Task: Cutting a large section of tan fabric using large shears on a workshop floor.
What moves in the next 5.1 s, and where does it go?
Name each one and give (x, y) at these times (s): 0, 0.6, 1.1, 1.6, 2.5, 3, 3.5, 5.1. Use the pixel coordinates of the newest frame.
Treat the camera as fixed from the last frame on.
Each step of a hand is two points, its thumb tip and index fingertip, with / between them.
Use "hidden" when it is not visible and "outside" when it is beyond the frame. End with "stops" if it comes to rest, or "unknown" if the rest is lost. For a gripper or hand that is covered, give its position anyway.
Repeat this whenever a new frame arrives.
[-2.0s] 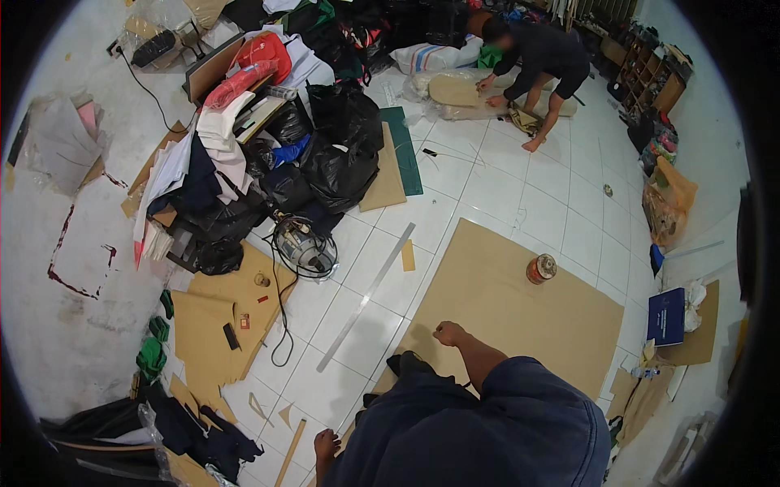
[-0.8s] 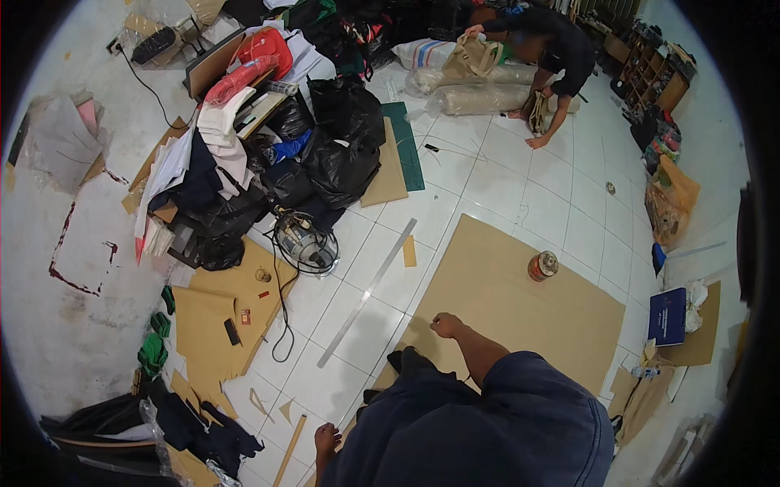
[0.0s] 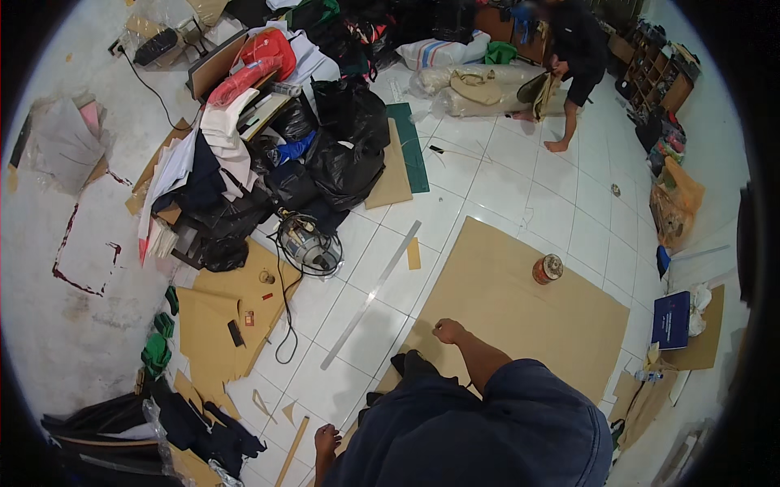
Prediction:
left hand: (332, 426)/(333, 425) (335, 438)/(336, 438) (359, 468)/(359, 465) outside outside outside outside outside
right hand: (432, 333)/(437, 329) (423, 337)/(429, 333) (399, 331)/(399, 326) (349, 411)/(352, 403) outside outside outside outside

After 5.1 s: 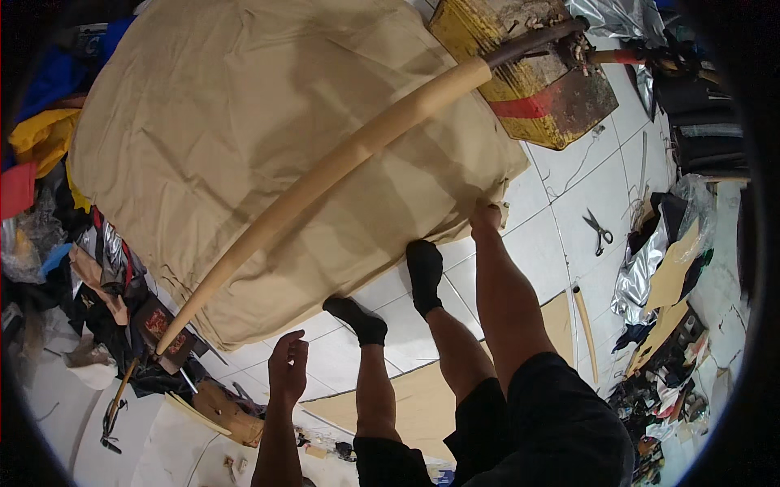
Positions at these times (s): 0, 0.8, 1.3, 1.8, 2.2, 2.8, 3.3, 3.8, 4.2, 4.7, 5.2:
large tan fabric sheet: (292, 152) (303, 129) (308, 132) (275, 133) (304, 127) (242, 117) (158, 193) (168, 196) (152, 229) (152, 188) (174, 142)
left hand: (306, 344)/(304, 335) (283, 167)/(284, 157) (309, 248)/(309, 237) (303, 138)/(293, 128) (225, 101)/(210, 101) unknown
right hand: (479, 195)/(479, 201) (450, 162)/(473, 141) (458, 167)/(452, 166) (386, 88)/(356, 85) (428, 117)/(410, 122) (444, 251)/(456, 172) unknown

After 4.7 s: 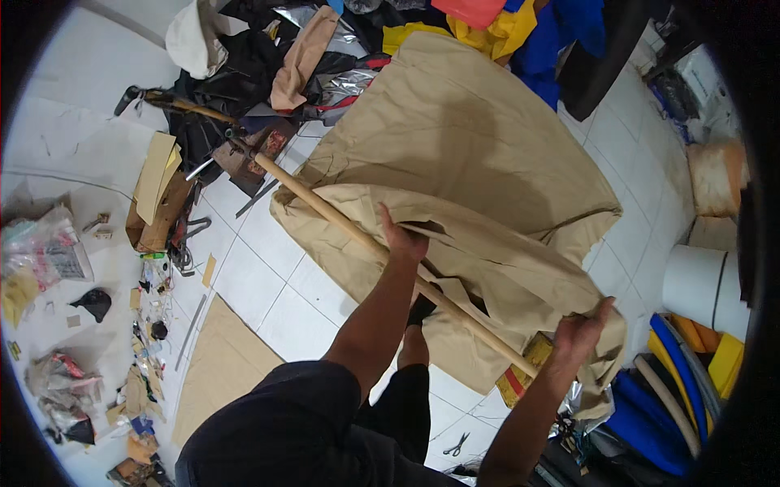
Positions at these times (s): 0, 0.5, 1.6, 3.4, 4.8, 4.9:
large tan fabric sheet: (457, 201) (477, 189) (446, 190) (327, 275) (244, 435) (241, 444)
left hand: (382, 202)/(411, 191) (419, 163)/(415, 162) (344, 117)/(336, 109) (167, 304)/(169, 299) (136, 378)/(135, 372) (137, 386)/(134, 380)
right hand: (612, 294)/(600, 280) (581, 292)/(574, 288) (511, 328)/(529, 322) (401, 461)/(404, 456) outside outside

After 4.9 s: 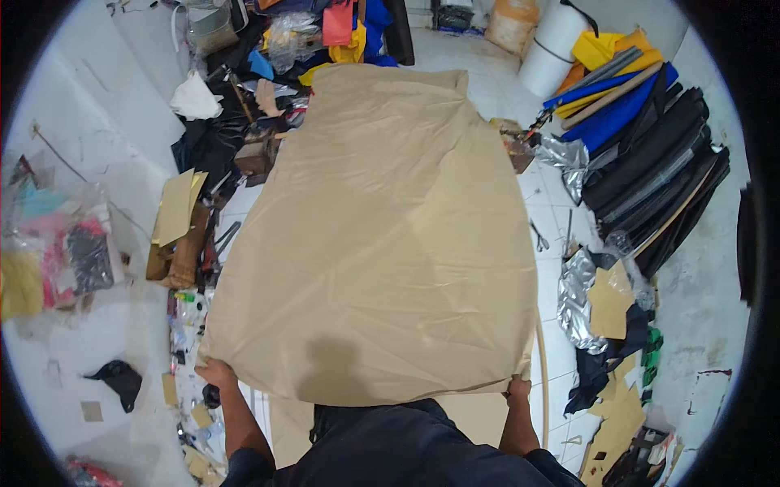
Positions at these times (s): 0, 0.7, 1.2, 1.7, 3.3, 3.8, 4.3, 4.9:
large tan fabric sheet: (380, 237) (371, 361) (361, 441) outside outside hidden outside outside
left hand: (205, 358)/(196, 365) (167, 458)/(156, 455) outside outside outside unknown
right hand: (512, 374)/(515, 373) (461, 476)/(461, 473) outside outside outside unknown

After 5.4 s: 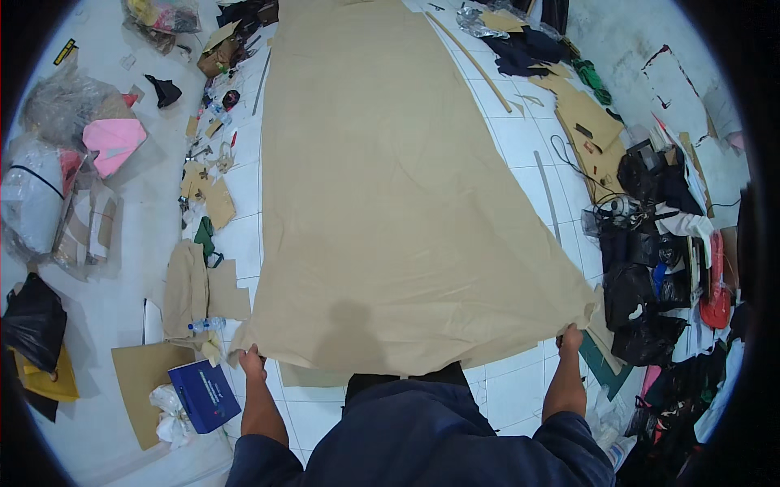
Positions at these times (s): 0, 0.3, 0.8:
large tan fabric sheet: (384, 195) (379, 212) (432, 181)
left hand: (253, 345)/(250, 341) (238, 329)/(230, 320) (139, 171)/(142, 169)
right hand: (571, 319)/(563, 326) (557, 299)/(550, 302) (639, 152)/(635, 152)

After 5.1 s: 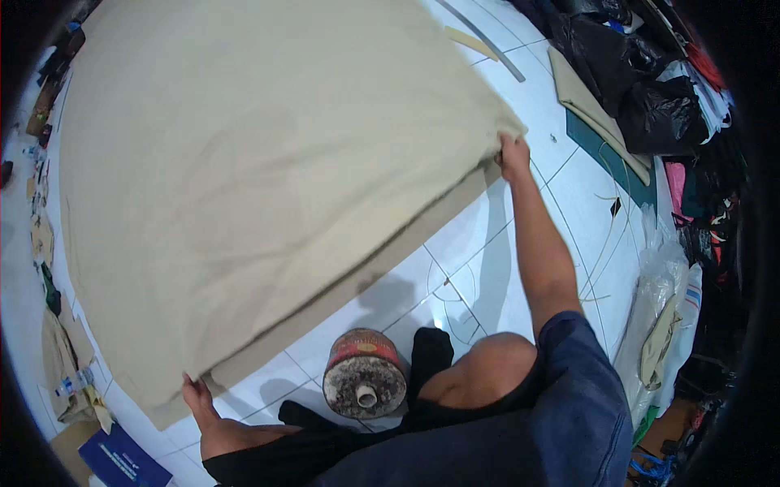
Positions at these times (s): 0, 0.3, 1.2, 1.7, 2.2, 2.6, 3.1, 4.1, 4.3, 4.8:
large tan fabric sheet: (250, 164) (250, 169) (255, 153) (258, 137) (227, 225) (205, 247) (162, 279) (143, 292) (150, 289) (147, 285)
left hand: (175, 375)/(179, 369) (190, 388)/(196, 384) (190, 393)/(197, 386) (188, 383)/(193, 379) (200, 395)/(201, 392) (187, 396)/(188, 393) (170, 413)/(170, 414) (164, 422)/(170, 423) (168, 424)/(172, 426) (155, 419)/(157, 429)
right hand: (509, 125)/(509, 125) (488, 164)/(491, 168) (499, 159)/(511, 159) (501, 151)/(506, 150) (486, 154)/(498, 141) (406, 265)/(391, 248) (411, 244)/(411, 239) (420, 239)/(416, 237) (423, 236)/(418, 236) (433, 233)/(430, 230)

